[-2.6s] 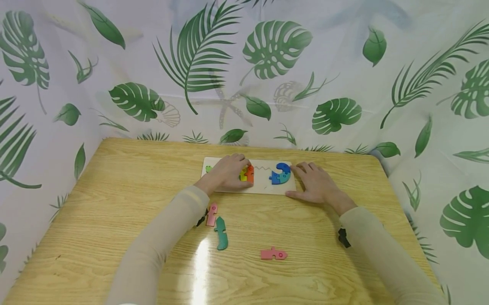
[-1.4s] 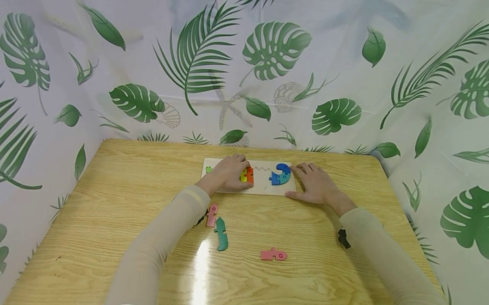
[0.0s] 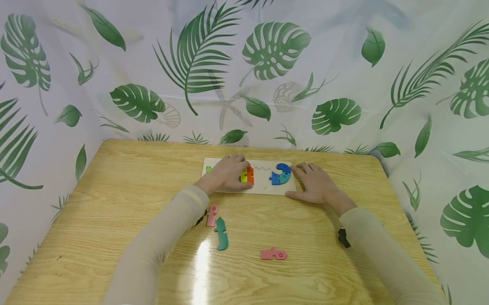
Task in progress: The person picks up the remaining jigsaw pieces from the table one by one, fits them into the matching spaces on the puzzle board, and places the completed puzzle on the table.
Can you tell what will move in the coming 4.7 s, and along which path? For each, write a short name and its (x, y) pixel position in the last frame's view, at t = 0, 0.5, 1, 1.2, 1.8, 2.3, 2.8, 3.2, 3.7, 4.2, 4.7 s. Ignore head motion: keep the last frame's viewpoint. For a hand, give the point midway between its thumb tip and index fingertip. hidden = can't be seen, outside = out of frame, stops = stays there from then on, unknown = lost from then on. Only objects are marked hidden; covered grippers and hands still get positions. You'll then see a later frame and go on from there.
left hand: (258, 174) (261, 175) (260, 179) (260, 181) (254, 189) (245, 194) (237, 199) (230, 204) (228, 207) stops

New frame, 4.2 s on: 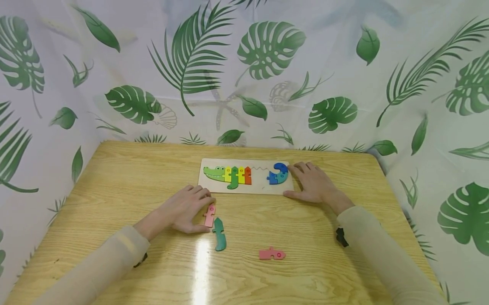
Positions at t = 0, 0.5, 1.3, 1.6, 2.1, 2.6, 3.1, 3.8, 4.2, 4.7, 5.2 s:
light pink puzzle piece: (210, 215) (210, 215) (210, 216) (210, 214) (213, 207) (220, 201) (225, 197) (230, 189) (234, 186) (237, 183) (240, 181)
left hand: (223, 209) (222, 210) (222, 210) (223, 208) (225, 202) (232, 197) (236, 192) (241, 185) (243, 182) (247, 179) (250, 178)

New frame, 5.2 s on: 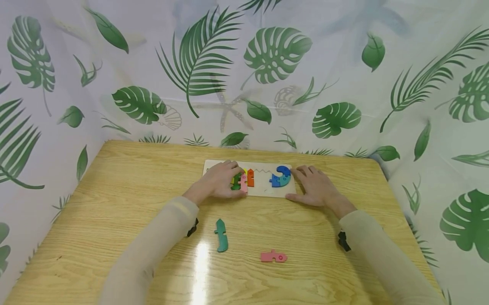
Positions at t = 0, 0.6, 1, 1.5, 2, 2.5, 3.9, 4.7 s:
light pink puzzle piece: (244, 183) (249, 180) (251, 179) (253, 178) (253, 178) stops
left hand: (253, 180) (257, 178) (259, 177) (261, 176) stops

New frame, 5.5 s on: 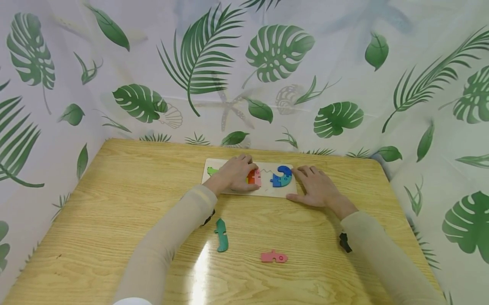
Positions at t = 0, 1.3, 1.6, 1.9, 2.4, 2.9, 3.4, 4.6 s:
left hand: (265, 175) (269, 181) (272, 187) (277, 194) (281, 205) (283, 220) (281, 234) (276, 246)

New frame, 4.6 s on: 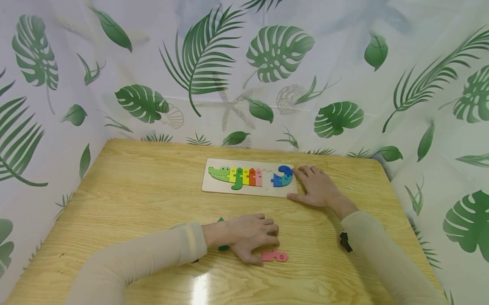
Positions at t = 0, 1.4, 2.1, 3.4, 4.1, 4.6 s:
dark pink puzzle piece: (274, 257) (271, 253) (268, 252) (270, 251) (270, 250) (268, 242)
left hand: (277, 245) (272, 246) (272, 242) (278, 243) (278, 243) (277, 235)

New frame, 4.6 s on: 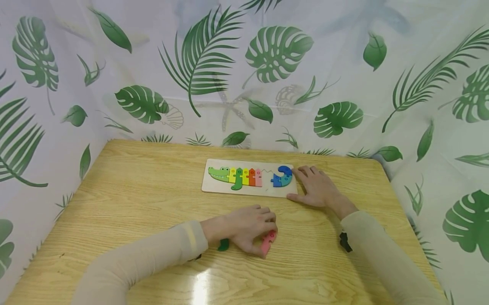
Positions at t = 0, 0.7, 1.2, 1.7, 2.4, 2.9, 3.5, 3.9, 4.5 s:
dark pink puzzle piece: (268, 242) (265, 224) (265, 215) (266, 209) (265, 194) (265, 187) (266, 181) stops
left hand: (277, 235) (274, 220) (274, 211) (275, 204) (274, 189) (274, 183) (274, 179) stops

